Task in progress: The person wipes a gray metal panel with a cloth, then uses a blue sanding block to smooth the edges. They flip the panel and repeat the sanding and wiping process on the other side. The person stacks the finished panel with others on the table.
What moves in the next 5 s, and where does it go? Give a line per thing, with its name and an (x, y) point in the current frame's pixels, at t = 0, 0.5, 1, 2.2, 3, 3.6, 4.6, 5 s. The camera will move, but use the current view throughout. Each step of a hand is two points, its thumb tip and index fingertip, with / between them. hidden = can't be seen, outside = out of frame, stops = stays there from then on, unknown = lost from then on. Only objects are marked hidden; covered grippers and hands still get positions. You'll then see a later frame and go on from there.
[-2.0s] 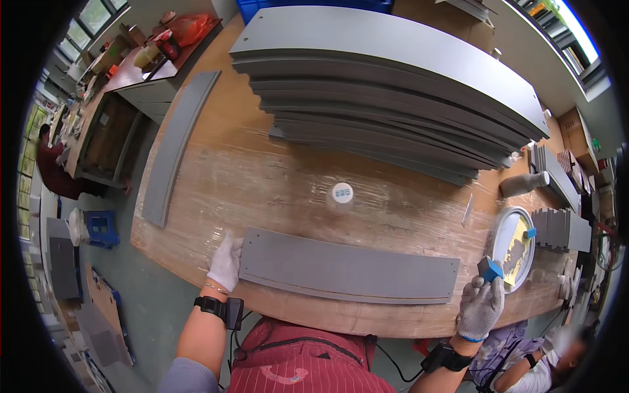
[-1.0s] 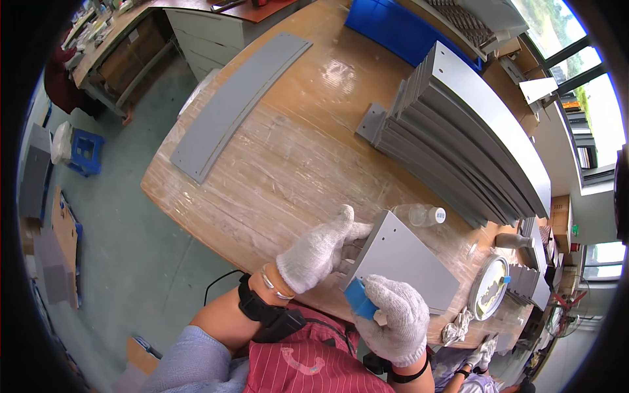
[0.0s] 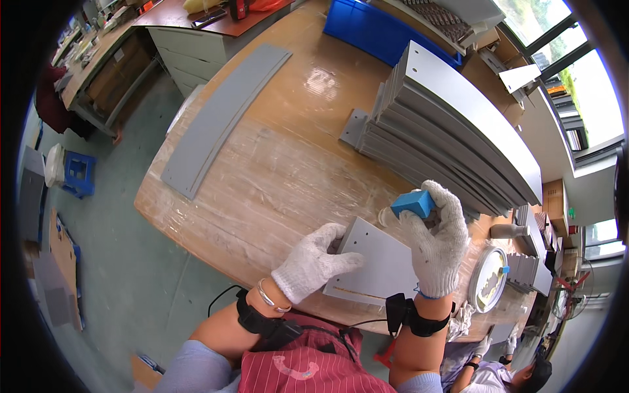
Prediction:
gray rectangular panel: (391, 265) (368, 279) (376, 276) (396, 280) (370, 274) (356, 267) (370, 267) (391, 276)
blue sanding block: (413, 204) (387, 233) (403, 247) (463, 284) (471, 292) (444, 300) (420, 309) (423, 312)
left hand: (359, 255)/(359, 239) (356, 276)/(357, 249) (355, 279)/(356, 250) (322, 257)/(319, 227) (299, 237)/(296, 202) (286, 214)/(288, 200) (293, 219)/(295, 210) (313, 233)/(318, 223)
right hand: (405, 212)/(424, 186) (380, 243)/(403, 216) (394, 254)/(416, 230) (458, 284)/(470, 278) (469, 291)/(475, 288) (444, 301)/(448, 299) (413, 308)/(429, 305) (418, 310)/(433, 311)

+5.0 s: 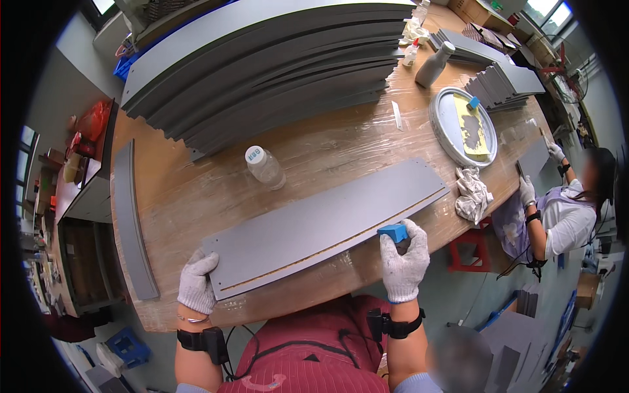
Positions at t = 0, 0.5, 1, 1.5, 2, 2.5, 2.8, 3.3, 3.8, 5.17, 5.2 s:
gray rectangular panel: (332, 224) (321, 235) (292, 255) (253, 320) (268, 270) (266, 312) (262, 308) (255, 295) (270, 272) (222, 285) (222, 287)
blue sanding block: (393, 233) (320, 282) (329, 308) (397, 298) (300, 283) (155, 308) (153, 297) (180, 250) (242, 204) (190, 233) (190, 230)
left hand: (214, 256)/(220, 241) (225, 268)/(235, 251) (225, 280)/(226, 247) (212, 341)/(215, 343) (233, 300)/(235, 259) (248, 334)/(246, 290) (245, 329)/(245, 284) (238, 311)/(235, 256) (220, 292)/(231, 255) (158, 285)/(221, 251) (157, 284)/(221, 251)
right hand: (386, 236)/(405, 223) (313, 288)/(327, 272) (313, 318)/(347, 293) (393, 328)/(415, 254) (302, 297)/(301, 252) (177, 323)/(128, 281) (172, 313)/(131, 271) (194, 263)/(162, 230) (229, 231)/(249, 174) (198, 255)/(181, 222) (196, 246)/(182, 212)

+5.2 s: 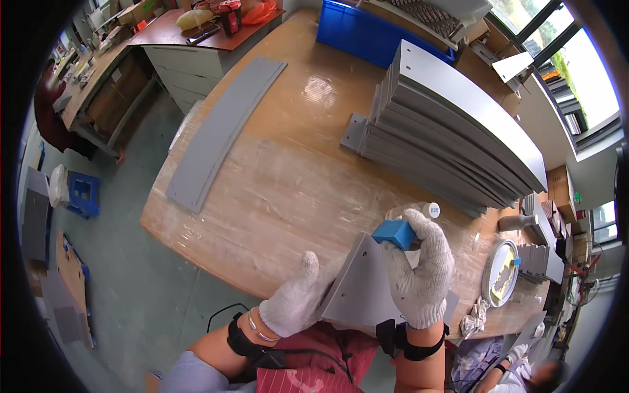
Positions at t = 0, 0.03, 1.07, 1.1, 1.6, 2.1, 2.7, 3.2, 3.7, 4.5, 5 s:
gray rectangular panel: (376, 287) (376, 288) (360, 307) (358, 307) (364, 294) (381, 295) (384, 291) (368, 287) (349, 295) (346, 288) (347, 283)
blue sanding block: (393, 234) (393, 231) (372, 249) (370, 249) (386, 261) (414, 273) (448, 288) (474, 313) (438, 353) (434, 347) (398, 373)
left hand: (309, 245)/(365, 252) (309, 244)/(365, 252) (352, 298)/(355, 259) (351, 298)/(354, 259) (343, 290)/(342, 259) (328, 275)/(324, 246) (316, 251)/(306, 215) (304, 232)/(301, 202) (326, 220)/(326, 210) (327, 210)/(328, 202) (325, 203)/(326, 195)
right hand: (375, 252)/(397, 222) (380, 244)/(403, 216) (369, 259)/(395, 233) (367, 259)/(392, 233) (382, 270)/(407, 249) (410, 278)/(433, 264) (446, 291)/(462, 282) (474, 312)/(477, 310) (440, 355)/(441, 353) (433, 347)/(438, 348) (399, 374)/(400, 376)

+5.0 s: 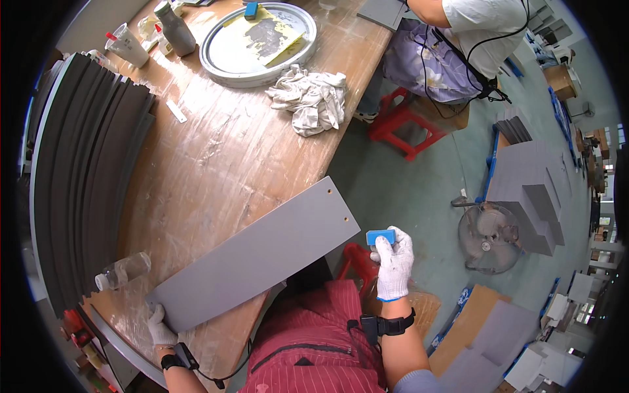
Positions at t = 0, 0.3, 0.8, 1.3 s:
gray rectangular panel: (255, 258) (252, 254) (234, 230) (227, 215)
blue sanding block: (380, 237) (377, 224) (366, 188) (343, 181)
right hand: (379, 239)/(389, 230) (372, 228)/(389, 217) (367, 190)/(373, 184) (335, 184)/(356, 174)

